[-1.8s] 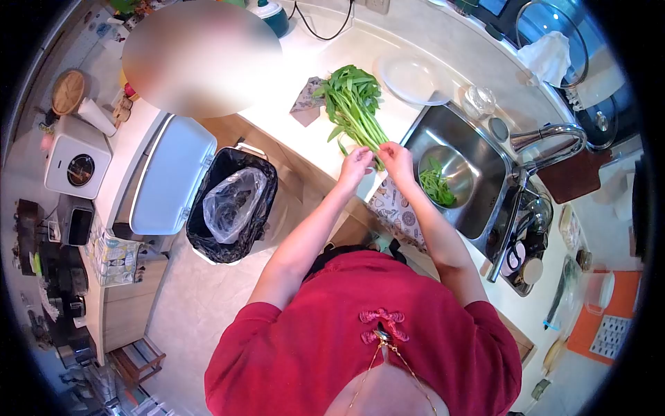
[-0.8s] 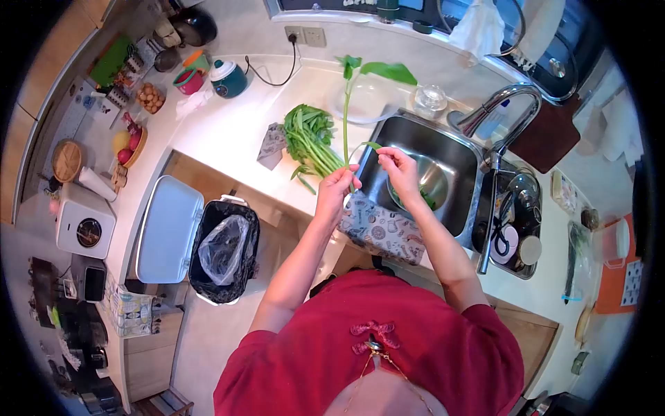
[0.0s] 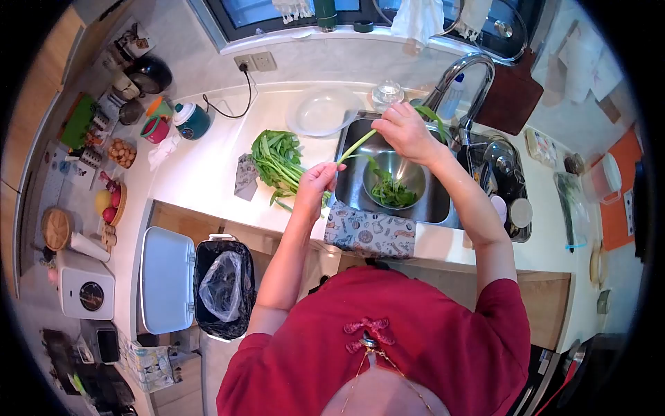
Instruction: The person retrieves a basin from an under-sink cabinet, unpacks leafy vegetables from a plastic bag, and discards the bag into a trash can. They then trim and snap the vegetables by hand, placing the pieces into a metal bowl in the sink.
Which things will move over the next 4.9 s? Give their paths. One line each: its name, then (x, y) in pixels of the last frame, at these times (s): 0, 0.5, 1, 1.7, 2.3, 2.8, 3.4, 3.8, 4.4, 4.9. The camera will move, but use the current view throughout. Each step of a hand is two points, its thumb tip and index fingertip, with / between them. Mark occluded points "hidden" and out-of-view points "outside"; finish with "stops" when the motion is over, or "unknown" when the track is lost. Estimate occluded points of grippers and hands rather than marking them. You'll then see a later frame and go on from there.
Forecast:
leafy green stalk: (368, 135) (368, 137) (356, 152) (361, 149) (352, 158) (364, 190) (408, 161) (391, 182) hidden hidden
left hand: (333, 164)/(344, 169) (341, 158)/(346, 169) (340, 156)/(342, 167) (343, 152)/(346, 148) (347, 160)/(348, 157) (312, 187)/(299, 191) (332, 198)/(329, 196) (331, 201)/(330, 198) (309, 204)/(303, 205) (301, 201)/(300, 201)
right hand: (384, 132)/(379, 127) (386, 127)/(384, 127) (366, 152)/(360, 146) (372, 151)/(372, 155) (350, 160)/(351, 160) (353, 165)/(345, 164) (387, 151)/(383, 149) (389, 164)/(385, 156) (341, 215)/(337, 211) (341, 215)/(337, 211)

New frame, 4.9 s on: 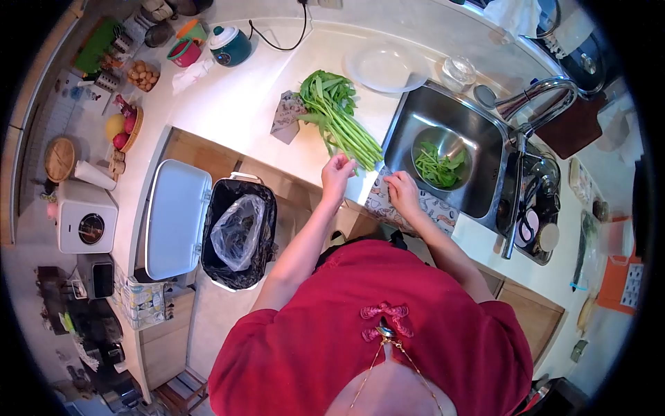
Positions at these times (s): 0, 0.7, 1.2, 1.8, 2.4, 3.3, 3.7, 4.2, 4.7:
leafy green stalk: (328, 131) (392, 106) (433, 133) (436, 131) (435, 134) (434, 138) (454, 160) (420, 175) (435, 175)
left hand: (353, 160)/(351, 159) (392, 149)/(395, 139) (411, 153)/(416, 149) (409, 138)/(408, 139) (409, 132)/(407, 130) (430, 134)/(423, 123) (424, 137)/(411, 117) (409, 156)/(398, 135) (388, 179)/(385, 170)
right hand: (391, 185)/(389, 180) (402, 178)/(399, 174) (446, 137)/(446, 128) (447, 133)/(449, 131) (483, 125)/(480, 125) (439, 140)/(434, 147) (460, 135)/(457, 137) (413, 151)/(408, 149) (425, 146)/(419, 146)

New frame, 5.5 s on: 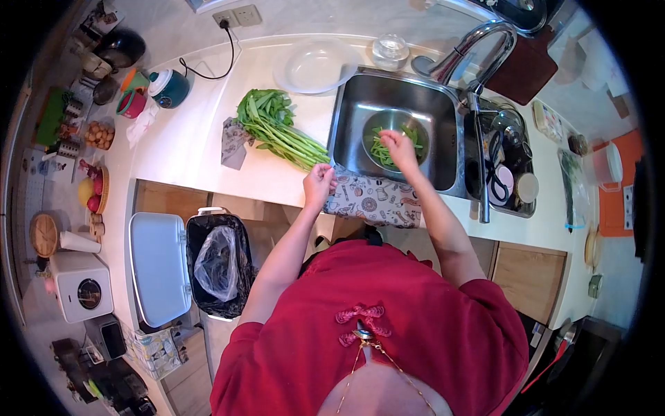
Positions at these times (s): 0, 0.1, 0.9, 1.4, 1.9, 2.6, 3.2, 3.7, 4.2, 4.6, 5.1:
leafy green stalk: hidden hidden hidden (272, 143) (246, 129) (303, 108) (354, 114) (393, 130) (402, 128) (399, 120) (388, 132)
left hand: (332, 169)/(331, 168) (332, 169)/(331, 168) (310, 164)/(307, 162) (297, 150)/(291, 156) (290, 155)/(289, 153) (313, 160)/(318, 154) (334, 169)/(341, 163) (348, 164)/(358, 161) (356, 149)/(360, 151) (351, 143)/(353, 144) (352, 127)/(355, 122)
right hand: (384, 137)/(382, 134) (374, 152)/(370, 148) (351, 193)/(344, 181) (352, 192)/(346, 182) (351, 192)/(345, 182) (352, 192)/(346, 182) (377, 161)/(373, 155) (407, 132)/(406, 121) (410, 131)/(410, 128) (457, 115)/(454, 110) (396, 140)/(392, 132)

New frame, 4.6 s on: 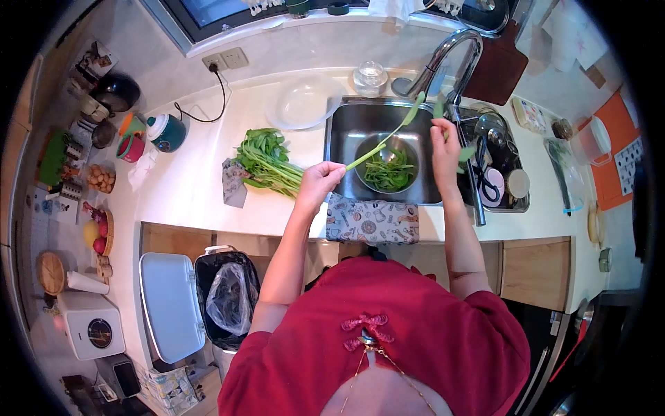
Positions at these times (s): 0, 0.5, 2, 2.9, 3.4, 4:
leafy green stalk: (383, 144) (375, 156) (393, 174) (387, 141) (395, 154) hidden
left hand: (343, 170)/(345, 171) (342, 156)/(345, 151) (355, 154)/(360, 149) (357, 193)/(358, 185) (355, 205)/(354, 198) (343, 200)/(344, 194)
right hand: (435, 129)/(432, 125) (384, 162)/(379, 155) (394, 142)/(390, 146) (381, 144)/(382, 133) (390, 166)/(386, 162) (366, 207)/(365, 204)

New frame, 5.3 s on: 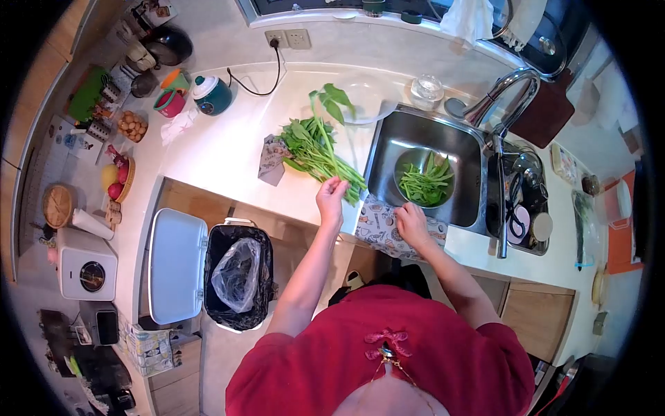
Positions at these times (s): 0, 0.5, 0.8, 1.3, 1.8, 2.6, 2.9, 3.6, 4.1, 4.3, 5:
leafy green stalk: (325, 135) (381, 119) (425, 133) (444, 146) (447, 147) (432, 147) (442, 149) (466, 167) (444, 188) (443, 187) (443, 195)
left hand: (345, 182)/(341, 177) (361, 185)/(359, 178) (376, 171)/(376, 165) (384, 157)/(384, 151) (403, 160)/(404, 154) (391, 155)/(388, 151) (406, 155)/(404, 150) (402, 165)/(399, 156) (418, 151)/(404, 129) (417, 155)/(417, 144) (430, 161)/(433, 155)
right hand: (402, 218)/(399, 212) (412, 208)/(410, 203) (488, 140)/(490, 130) (470, 152)/(469, 145) (504, 139)/(500, 134) (505, 134)/(497, 133) (461, 142)/(461, 131) (491, 130)/(486, 133) (434, 162)/(430, 167) (434, 162)/(429, 168) (440, 173)/(436, 178)

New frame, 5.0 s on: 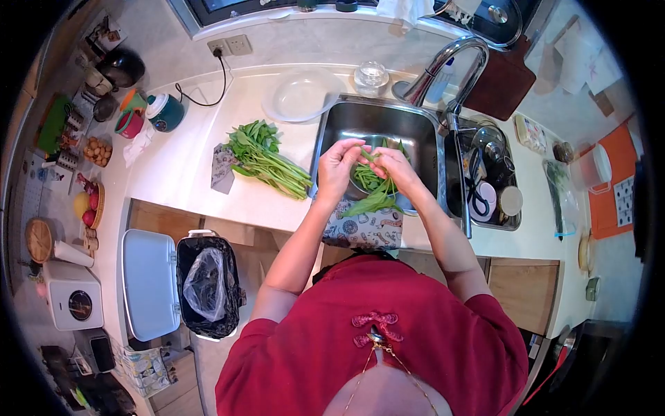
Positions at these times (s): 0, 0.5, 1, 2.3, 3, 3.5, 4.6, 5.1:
leafy green stalk: (383, 182) (384, 193) (387, 192) (403, 185) (385, 163) stops
short green stem piece: hidden hidden hidden (333, 155) (333, 207) (334, 220) stops
leafy green stalk: hidden hidden hidden hidden hidden hidden (263, 162) (248, 154)
left hand: (360, 149)/(362, 142) (357, 150)/(362, 151) (347, 147)/(351, 147) (317, 152)/(321, 150) (321, 205)/(321, 202) (324, 219)/(323, 216) (296, 174)/(294, 185) (272, 165)/(276, 161)
right hand: (377, 159)/(372, 165) (371, 163)/(365, 173) (375, 168)/(369, 176) (406, 148)/(404, 153) (379, 162)/(374, 158) (372, 207)/(368, 203) stops

